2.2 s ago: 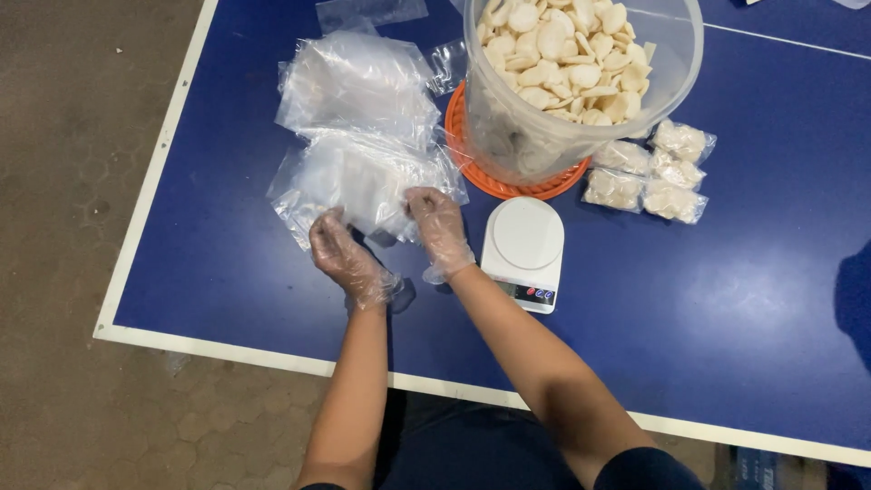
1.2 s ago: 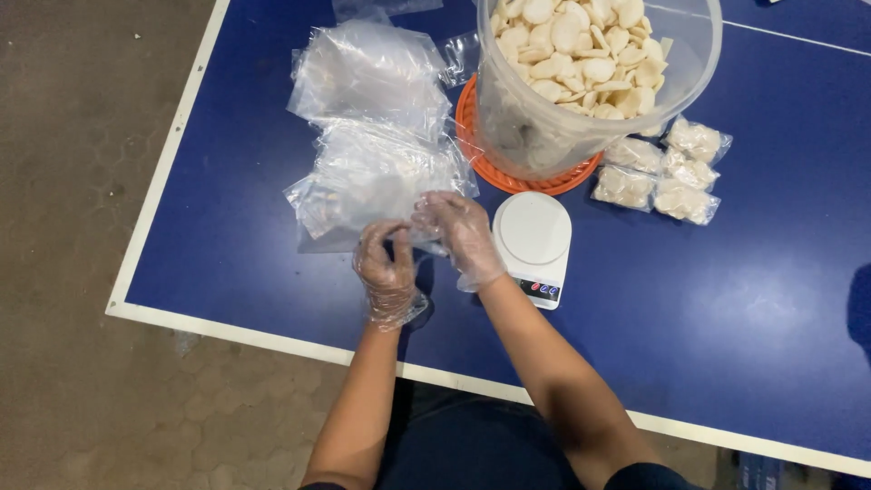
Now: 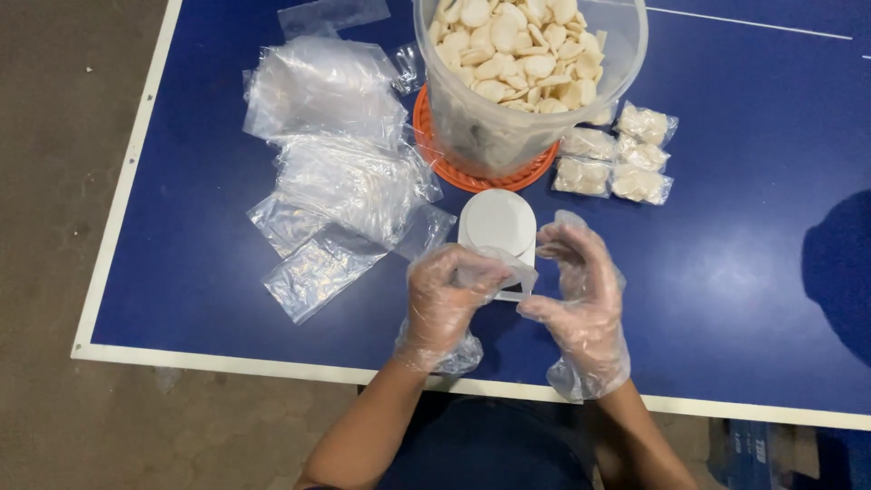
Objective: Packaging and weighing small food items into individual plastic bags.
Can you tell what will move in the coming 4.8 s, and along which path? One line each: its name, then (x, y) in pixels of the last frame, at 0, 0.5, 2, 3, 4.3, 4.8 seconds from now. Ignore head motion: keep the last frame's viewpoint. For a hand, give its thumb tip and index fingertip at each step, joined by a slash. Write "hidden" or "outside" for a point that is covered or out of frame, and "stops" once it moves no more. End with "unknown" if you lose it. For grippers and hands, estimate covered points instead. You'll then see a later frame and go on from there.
small clear plastic bag: (493, 276) (517, 286) (496, 303) (542, 318) (524, 315) (491, 296)
left hand: (518, 272)/(502, 259) (551, 325)/(534, 257) (499, 266)/(494, 271) (545, 366)/(576, 319) (525, 348)/(544, 298) (493, 325)/(518, 294)
right hand: (514, 310)/(564, 225) (539, 280)/(545, 282) (506, 312)/(510, 299) (572, 353)/(577, 314) (562, 326)/(535, 321) (567, 316)/(550, 296)

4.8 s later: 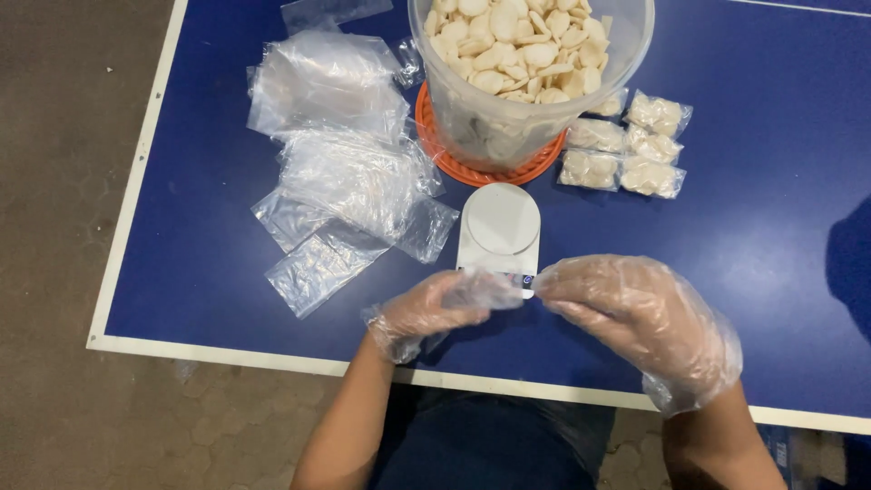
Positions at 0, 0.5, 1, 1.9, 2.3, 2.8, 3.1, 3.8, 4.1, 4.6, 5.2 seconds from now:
small clear plastic bag: (486, 290) (397, 167) (426, 167) (432, 172) (432, 174) (440, 176) (436, 178) (436, 179) (436, 177) (431, 182) (441, 183)
pale food slice: hidden hidden hidden (551, 5) (439, 148) hidden hidden hidden hidden hidden hidden
pale food slice: hidden hidden hidden hidden hidden hidden hidden outside outside (429, 164) (437, 190)
left hand: (488, 319)/(514, 288) (421, 160)/(399, 134) (444, 179)/(431, 149) (449, 185)/(441, 151) (459, 177)/(436, 151) (455, 188)/(439, 150) (451, 191)/(440, 151) (446, 192)/(434, 154) (449, 190)/(437, 148) (464, 176)/(435, 147) (459, 191)/(442, 159)
right hand: (558, 311)/(540, 291) (573, 211)/(569, 182) (546, 79)/(528, 29) (549, 4)/outside (452, 151)/(446, 144) (506, 30)/(510, 25) (509, 79)/(504, 40) (527, 10)/outside (568, 7)/outside (459, 170)/(444, 162) (517, 78)/(494, 24)

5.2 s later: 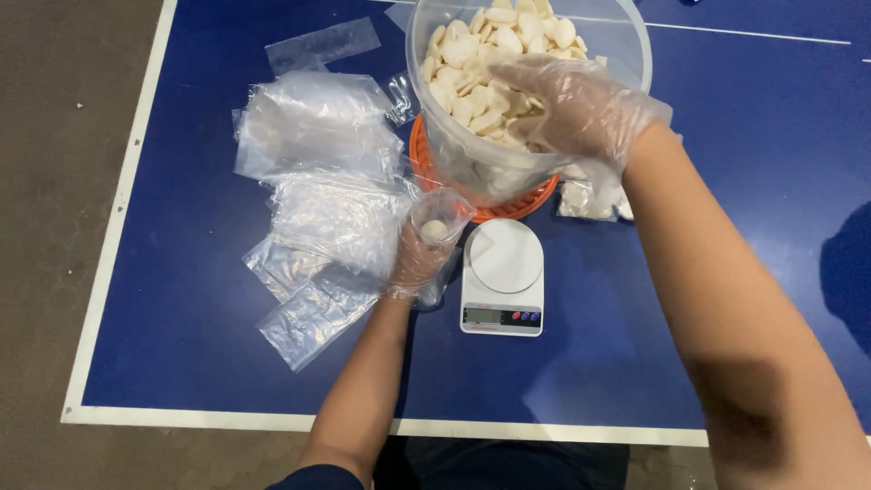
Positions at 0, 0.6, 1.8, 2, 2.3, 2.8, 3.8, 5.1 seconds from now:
pale food slice: hidden hidden hidden hidden hidden (528, 36) (449, 235) (436, 232)
left hand: (457, 231)/(438, 199) (458, 229)/(436, 194) (465, 223)/(451, 191) (465, 227)/(447, 191) (460, 225)/(442, 191) (463, 226)/(445, 192) (485, 243)/(467, 214) (466, 217)/(460, 207)
right hand: (516, 124)/(489, 71) (513, 79)/(516, 84) (562, 96)/(551, 89) (549, 98)/(546, 60) (528, 97)/(526, 94) (537, 23)/(530, 33) (448, 237)/(449, 233) (515, 55)/(511, 33)

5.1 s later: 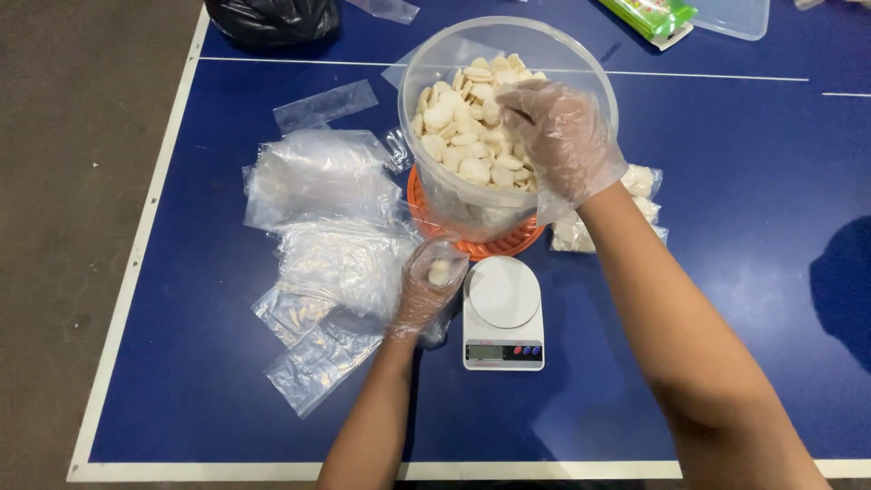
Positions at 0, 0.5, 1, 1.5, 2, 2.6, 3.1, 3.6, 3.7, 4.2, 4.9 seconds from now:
pale food slice: (504, 103) (465, 250) (448, 271) (443, 272) (442, 272) (443, 272) hidden hidden hidden hidden hidden
pale food slice: hidden hidden hidden hidden hidden (485, 247) (449, 283) (443, 273) stops
left hand: (466, 257)/(460, 248) (470, 254)/(459, 242) (478, 273)/(463, 243) (475, 261)/(462, 241) (472, 259)/(458, 240) (474, 258)/(459, 237) (480, 278)/(469, 243) (472, 259)/(457, 234) stops
right hand: (502, 114)/(497, 95) (485, 259)/(472, 254) (449, 268)/(450, 265) (512, 161)/(506, 122) (511, 150)/(506, 163) (497, 254)/(494, 252) (454, 276)/(456, 266) (512, 160)/(524, 143) (500, 149)/(504, 126) (508, 154)/(498, 155) (564, 84)/(556, 55)

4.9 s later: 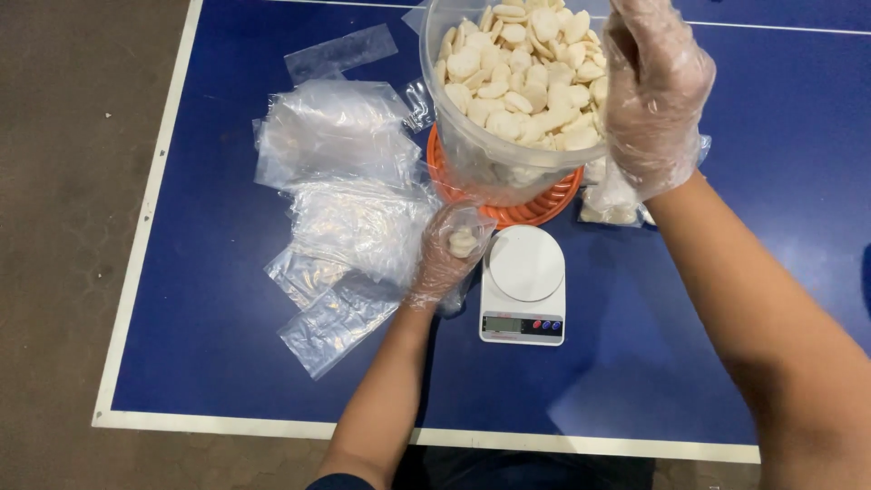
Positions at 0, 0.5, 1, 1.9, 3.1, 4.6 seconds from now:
right hand: (624, 25)/outside (472, 243)/(470, 233) (481, 185)/(492, 159) (492, 123)/(459, 84) (519, 4)/(519, 9) (562, 103)/(556, 63)

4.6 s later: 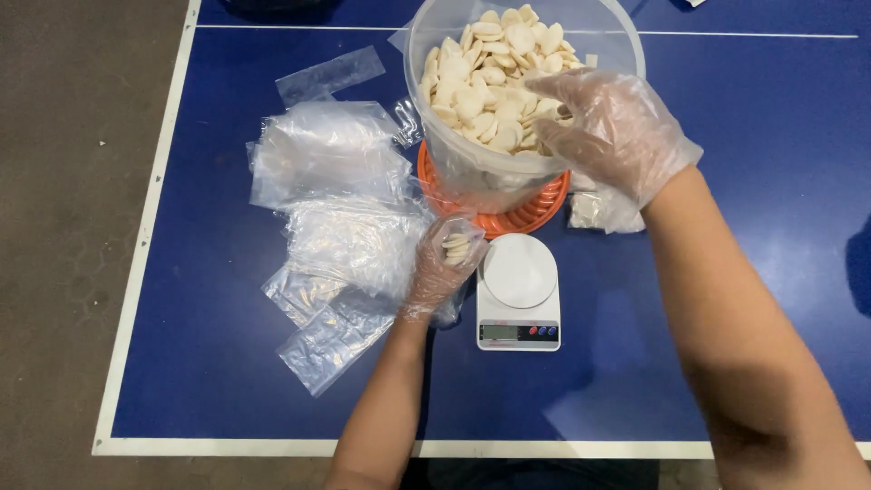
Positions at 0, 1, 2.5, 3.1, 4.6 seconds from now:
pale food slice: hidden (545, 43) (456, 248) (454, 246) (446, 254)
right hand: (542, 119)/(534, 82) (555, 72)/(527, 54) (506, 173)/(498, 159) (473, 130)/(473, 120) (458, 253)/(450, 238)

